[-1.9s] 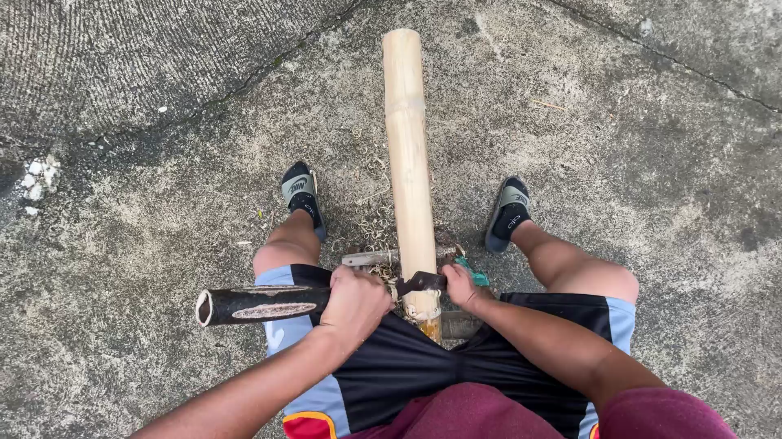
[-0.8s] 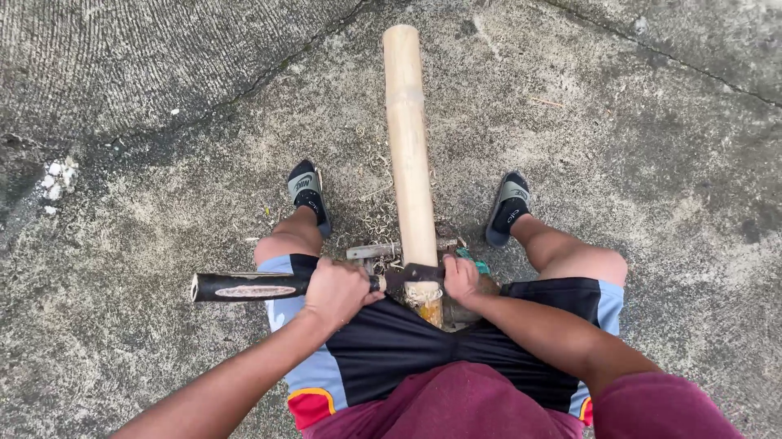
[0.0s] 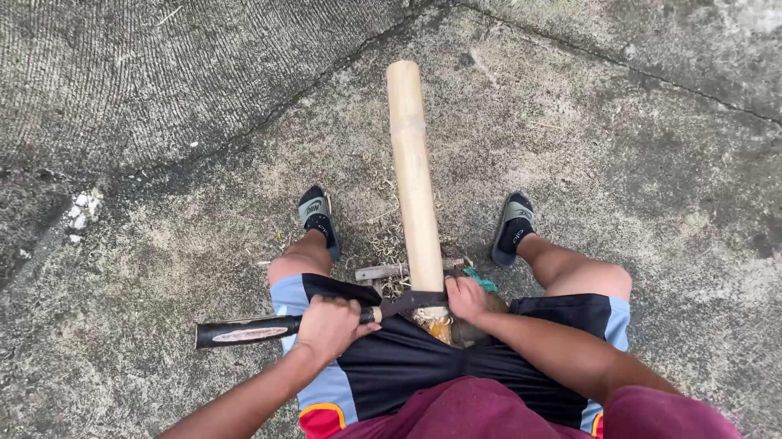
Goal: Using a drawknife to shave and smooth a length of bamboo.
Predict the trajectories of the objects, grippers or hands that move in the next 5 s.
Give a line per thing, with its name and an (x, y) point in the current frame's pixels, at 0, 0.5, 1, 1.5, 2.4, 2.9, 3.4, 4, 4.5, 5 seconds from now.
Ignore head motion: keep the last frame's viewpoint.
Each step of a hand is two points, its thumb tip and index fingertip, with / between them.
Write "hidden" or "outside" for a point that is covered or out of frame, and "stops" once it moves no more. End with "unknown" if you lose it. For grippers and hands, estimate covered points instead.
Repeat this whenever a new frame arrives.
long blade with black handle: (332, 317) (336, 286) (318, 184) (315, 154) (336, 224) (341, 262) (339, 288) (343, 308) (332, 316) (332, 293)
left hand: (377, 330)/(345, 317) (384, 296)/(350, 287) (374, 190)/(331, 189) (370, 162)/(328, 162) (385, 231)/(350, 228) (384, 268)/(352, 262) (379, 292)/(348, 286) (383, 309)/(352, 303) (382, 320)/(350, 313) (379, 298)/(346, 294)
right hand: (449, 278)/(455, 288) (450, 238)/(451, 260) (432, 146)/(432, 165) (426, 130)/(427, 150) (431, 200)/(431, 210) (431, 237)/(432, 240) (429, 261)/(430, 261) (427, 274)/(423, 280) (430, 272)/(430, 282) (440, 241)/(438, 255)

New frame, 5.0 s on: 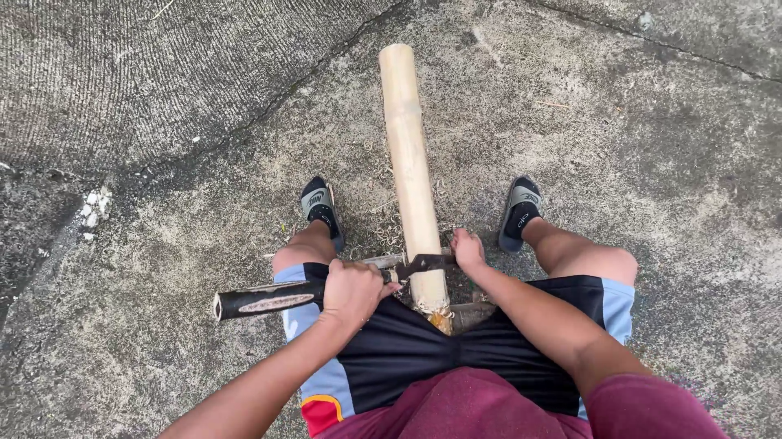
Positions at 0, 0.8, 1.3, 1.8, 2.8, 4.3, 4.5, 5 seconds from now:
long blade with black handle: (351, 284) (336, 303) (333, 299) (333, 299) (344, 315) (314, 151) (305, 120) (307, 129)
left hand: (398, 288)/(364, 285) (389, 308)/(354, 302) (378, 308)/(344, 298) (381, 303)/(346, 297) (392, 316)/(358, 311) (379, 156)/(331, 153) (375, 132)/(326, 125) (376, 135)/(329, 133)
right hand: (457, 228)/(456, 242) (456, 254)/(458, 258) (457, 253)/(455, 267) (456, 250)/(456, 258) (450, 259)/(451, 265) (441, 117)/(438, 144) (439, 97)/(437, 123) (436, 99)/(434, 121)

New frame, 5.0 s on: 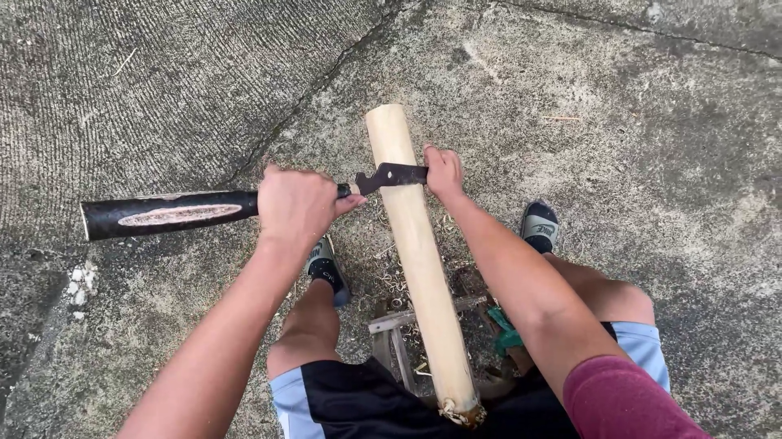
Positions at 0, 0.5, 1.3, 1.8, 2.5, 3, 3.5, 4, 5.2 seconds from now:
long blade with black handle: (291, 199) (295, 211) (322, 265) (329, 302) (343, 337) (354, 343) (357, 378) (351, 361) (347, 374)
left hand: (361, 211)/(309, 214) (367, 215)/(318, 225) (379, 271)/(338, 274) (382, 305)/(345, 305) (387, 337)/(351, 332) (394, 344)/(360, 341) (400, 377)/(365, 377) (396, 359)/(362, 359) (394, 378)/(359, 379)
right hand: (428, 146)/(428, 165) (426, 147)/(430, 169) (433, 208)/(438, 223) (438, 243)/(439, 255) (439, 273)/(438, 281) (442, 269)/(437, 289) (447, 299)/(445, 312) (445, 282)/(448, 295) (454, 289)/(453, 299)

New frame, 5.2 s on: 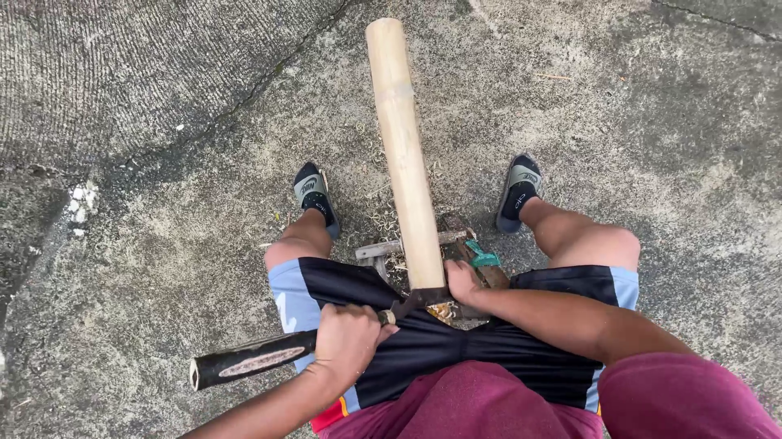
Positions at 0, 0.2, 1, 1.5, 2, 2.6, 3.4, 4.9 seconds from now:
long blade with black handle: (343, 332) (347, 325) (485, 271) (466, 269) (442, 279) (478, 273) (499, 264) (480, 257)
pale bamboo length: (408, 171) (408, 171) (408, 171) (399, 205) (394, 202) (417, 196) (418, 178) (407, 171)
left hand: (395, 331)/(361, 331) (396, 325)/(360, 325) (475, 295)/(471, 261) (432, 281)/(377, 252) (422, 269)/(384, 248) (440, 290)/(406, 283) (430, 313)/(427, 316) (408, 288)/(408, 290)
right hand: (450, 261)/(447, 271) (452, 249)/(452, 264) (472, 252)/(459, 261) (449, 253)/(453, 257) (426, 248)/(433, 267) (461, 246)/(468, 259) (481, 235)/(490, 251) (461, 231)/(471, 243)

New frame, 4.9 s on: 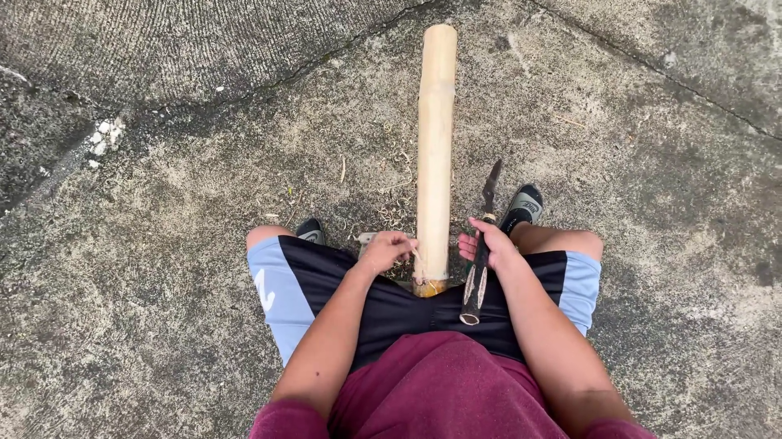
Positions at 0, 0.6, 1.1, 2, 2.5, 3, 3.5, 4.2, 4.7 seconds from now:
long blade with black handle: (483, 244) (483, 247) (487, 246) (466, 243) (475, 236) (477, 238) (481, 236) (512, 162) (398, 137)
left hand: (418, 251)/(417, 255) (435, 283)/(408, 277) (438, 266)/(420, 256) (336, 366)/(334, 360) (312, 329)/(311, 340) (275, 252)/(285, 272) (450, 203)/(429, 199) (460, 221)/(454, 206) (404, 148)/(370, 142)
right hand: (470, 218)/(477, 232) (469, 221)/(476, 233) (471, 223)/(478, 233) (444, 225)/(445, 233) (453, 218)/(454, 229) (457, 216)/(457, 229) (460, 217)/(460, 229) (497, 165)/(490, 174) (500, 104)/(506, 98)

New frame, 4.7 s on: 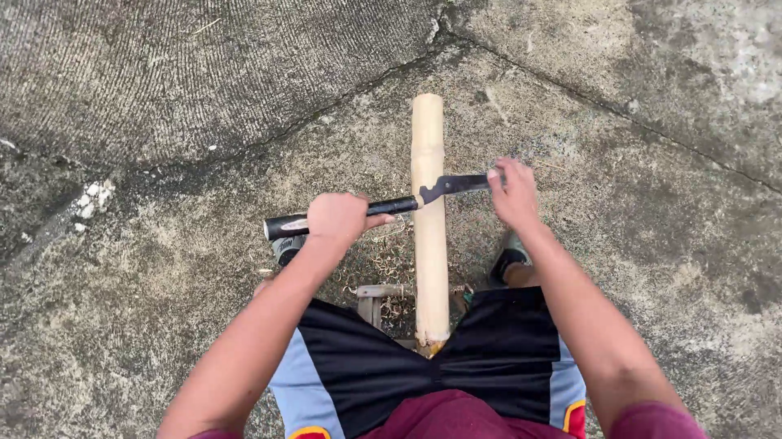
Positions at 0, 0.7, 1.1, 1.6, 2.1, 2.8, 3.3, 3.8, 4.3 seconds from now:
long blade with black handle: (386, 207) (361, 138) (362, 134) (361, 139) (360, 154) (359, 197) (359, 210) (358, 219) (359, 250)
left hand: (393, 225)/(357, 214) (377, 152)/(337, 131) (379, 147)/(343, 126) (373, 153)/(337, 129) (376, 165)/(339, 143) (369, 198)/(340, 185) (365, 203)/(344, 199) (362, 206)/(342, 199) (356, 231)/(345, 226)
right hand: (491, 173)/(496, 165) (451, 153)/(446, 172) (454, 156)/(450, 178) (451, 163)/(449, 184) (449, 173)/(448, 190) (442, 206)/(441, 223) (441, 221)/(441, 228) (440, 230)/(441, 232) (441, 248)/(442, 264)

